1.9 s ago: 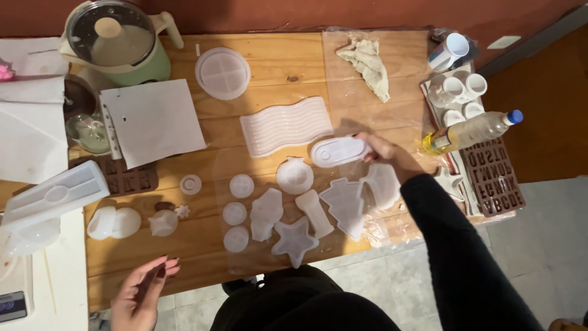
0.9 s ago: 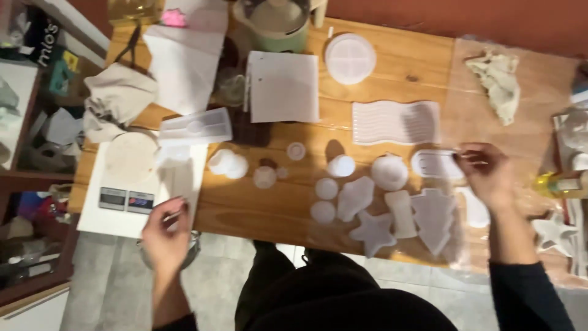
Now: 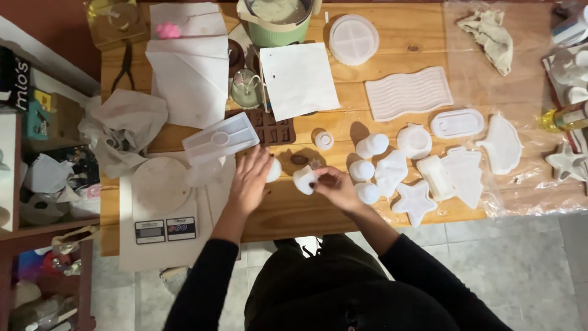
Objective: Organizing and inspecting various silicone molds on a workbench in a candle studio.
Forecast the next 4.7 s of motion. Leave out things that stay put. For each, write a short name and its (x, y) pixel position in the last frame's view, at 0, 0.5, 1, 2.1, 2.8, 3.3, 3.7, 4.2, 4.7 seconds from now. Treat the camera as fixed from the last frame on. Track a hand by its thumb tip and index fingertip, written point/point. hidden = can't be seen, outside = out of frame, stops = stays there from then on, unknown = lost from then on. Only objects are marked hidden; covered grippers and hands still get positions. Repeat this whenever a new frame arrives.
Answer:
round silicone cup mold: (272, 169) (296, 187) (293, 205) (287, 224) (273, 198) (248, 208) stops
round mold with star-shaped base: (305, 180) (328, 183) (315, 191) (324, 227) (296, 191) (271, 192) (266, 191) stops
rectangular silicone tray mold: (221, 139) (221, 139) (221, 139) (221, 139) (221, 139) (221, 139) (220, 136) (263, 168) (425, 141)
left hand: (266, 182)/(267, 154) (299, 199)/(298, 175) (304, 219)/(294, 189) (294, 238)/(283, 209) (280, 208)/(271, 187) (242, 196)/(232, 180) (206, 154)/(201, 147) (241, 165)/(239, 150) (378, 155)/(379, 139)
right hand: (314, 185)/(313, 174) (344, 178)/(323, 177) (328, 191)/(321, 181) (335, 223)/(326, 220) (304, 197)/(303, 186) (280, 202)/(278, 182) (301, 222)/(300, 206) (354, 232)/(352, 212) (434, 158)/(444, 148)

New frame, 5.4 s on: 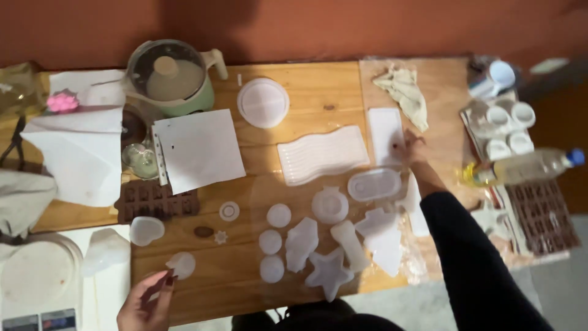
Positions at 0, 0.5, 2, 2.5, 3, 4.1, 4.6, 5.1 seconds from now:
round silicone cup mold: (162, 292) (162, 292) (162, 292) (154, 290) (160, 306) stops
round mold with star-shaped base: (181, 265) (181, 265) (181, 265) (179, 268) (233, 300) outside (207, 327) (234, 318)
rectangular silicone tray mold: (387, 136) (377, 145) stops
small ring-shaped silicone mold: (229, 211) (229, 211) (229, 211) (229, 211) (229, 211) (231, 219) (369, 235) (415, 242)
left hand: (168, 285)/(164, 275) (160, 298)/(156, 289) (168, 306)/(148, 272) (172, 299)/(154, 272) (174, 305)/(170, 282) outside/(191, 319) (208, 321)/(214, 309) (234, 318)/(235, 303)
right hand: (394, 150)/(406, 135) (400, 239)/(402, 231) (409, 262)/(410, 263) (201, 272)/(206, 259) (266, 284)/(271, 280) (242, 226)/(240, 205) (371, 238)/(380, 224) (409, 244)/(430, 235)

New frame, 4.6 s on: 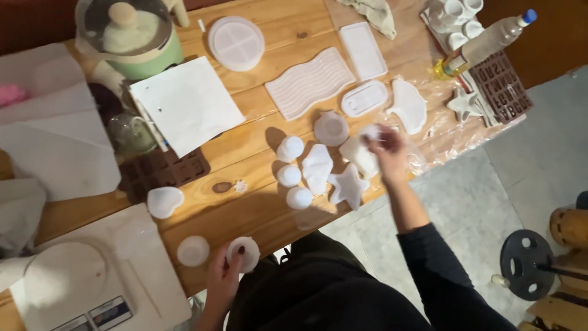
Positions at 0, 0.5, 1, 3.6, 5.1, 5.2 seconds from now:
round silicone cup mold: (193, 250) (193, 250) (193, 250) (193, 250) (150, 267) (164, 264)
round mold with star-shaped base: (243, 254) (262, 244) (250, 251) (222, 257) (222, 34) (222, 34)
small ring-shaped silicone mold: (370, 135) (404, 142) (393, 158) stops
tiny snowflake mold: (241, 186) (241, 186) (241, 186) (213, 29) hidden hidden
left hand: (239, 254)/(239, 244) (261, 247)/(256, 236) (249, 252)/(244, 242) (225, 267)/(223, 254) (176, 273)/(140, 261) (187, 267)/(154, 256)
right hand: (370, 141)/(376, 127) (399, 146)/(416, 133) (379, 150)/(385, 138) (222, 33)/(220, 23) (242, 147)/(243, 120) (228, 219)/(211, 209)

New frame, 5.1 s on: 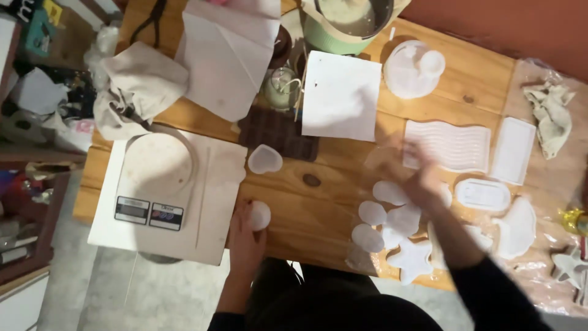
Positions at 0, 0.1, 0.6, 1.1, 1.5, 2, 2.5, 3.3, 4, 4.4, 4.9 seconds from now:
round silicone cup mold: (258, 216) (268, 220) (381, 126) (391, 97) (398, 79) stops
heart-shaped silicone mold: (265, 159) (265, 159) (265, 159) (266, 157) (298, 182) (383, 211) (379, 167) (383, 170) stops
translucent domed silicone mold: (230, 165) (230, 165) (230, 165) hidden hidden hidden hidden (246, 166) (403, 240) (437, 274) (461, 311)
left hand: (265, 232)/(248, 205) (274, 233)/(260, 208) (307, 217)/(290, 183) (266, 177)/(265, 139) (302, 196)/(296, 165) (382, 236)/(387, 192) (330, 221)/(329, 198) (246, 186)/(243, 176) (364, 229)/(365, 222) (399, 250)/(398, 243) (429, 304)/(433, 291)
right hand: (385, 166)/(398, 145) (345, 220)/(335, 202) (374, 143)/(393, 114) (387, 86)/(419, 48) (365, 216)/(365, 198) (407, 229)/(406, 222) (387, 166)/(390, 158) (362, 216)/(361, 205) (415, 283)/(423, 255) (437, 308)/(445, 283) (437, 318)/(435, 291)

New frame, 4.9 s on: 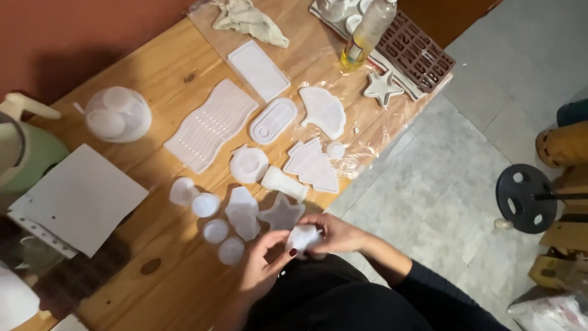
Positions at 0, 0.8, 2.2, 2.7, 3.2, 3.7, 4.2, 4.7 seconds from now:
translucent domed silicone mold: (304, 238) (377, 132) (361, 115) stops
brown alphabet silicone mold: (414, 51) (414, 51) (414, 51) (414, 51) (401, 57) (530, 37) (369, 45) (345, 5)
crumpled cream rag: (249, 21) (249, 21) (249, 21) (249, 21) (249, 21) (249, 21) (249, 21) outside
left hand: (293, 252)/(291, 236) (271, 233)/(271, 223) (270, 247)/(274, 241) (277, 232)/(293, 211) (322, 203)/(329, 182) (338, 189)/(344, 168) (248, 63)/(246, 52) outside
right hand: (309, 254)/(295, 232) (369, 136)/(388, 126) (377, 176)/(395, 157) (416, 120)/(423, 113) (424, 79)/(427, 83) (555, 30)/(564, 35) (392, 56)/(398, 58) (364, 18)/(367, 17)

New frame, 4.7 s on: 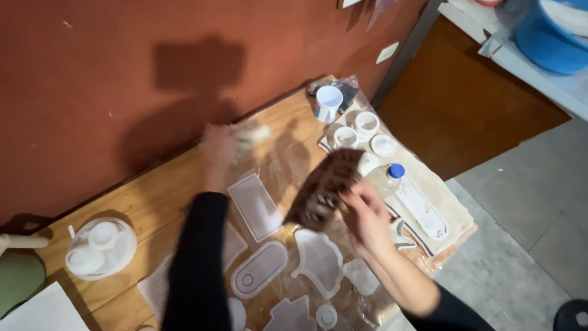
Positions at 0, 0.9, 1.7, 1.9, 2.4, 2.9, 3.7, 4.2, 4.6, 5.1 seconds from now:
brown alphabet silicone mold: (324, 189) (292, 171) stops
crumpled cream rag: (244, 138) (152, 184) stops
long oval white plaster tray: (421, 207) (421, 207) (417, 201) (411, 198) (416, 186) (414, 185) (482, 217) (477, 249) (485, 250) (432, 258)
left hand: (232, 140)/(233, 139) (252, 200)/(242, 173) outside/(329, 326) outside/(315, 324) outside/(327, 325) outside (394, 316)/(394, 286) (545, 322)/(527, 262) outside/(508, 287) (446, 289)/(444, 241)
right hand: (349, 194)/(352, 194) (357, 316)/(343, 312) (407, 220)/(428, 200) (401, 218)/(422, 196) (411, 207)/(429, 184) (400, 234)/(406, 226) (517, 230)/(469, 220) (503, 275)/(468, 246) (498, 288)/(460, 256) (445, 326)/(479, 297)

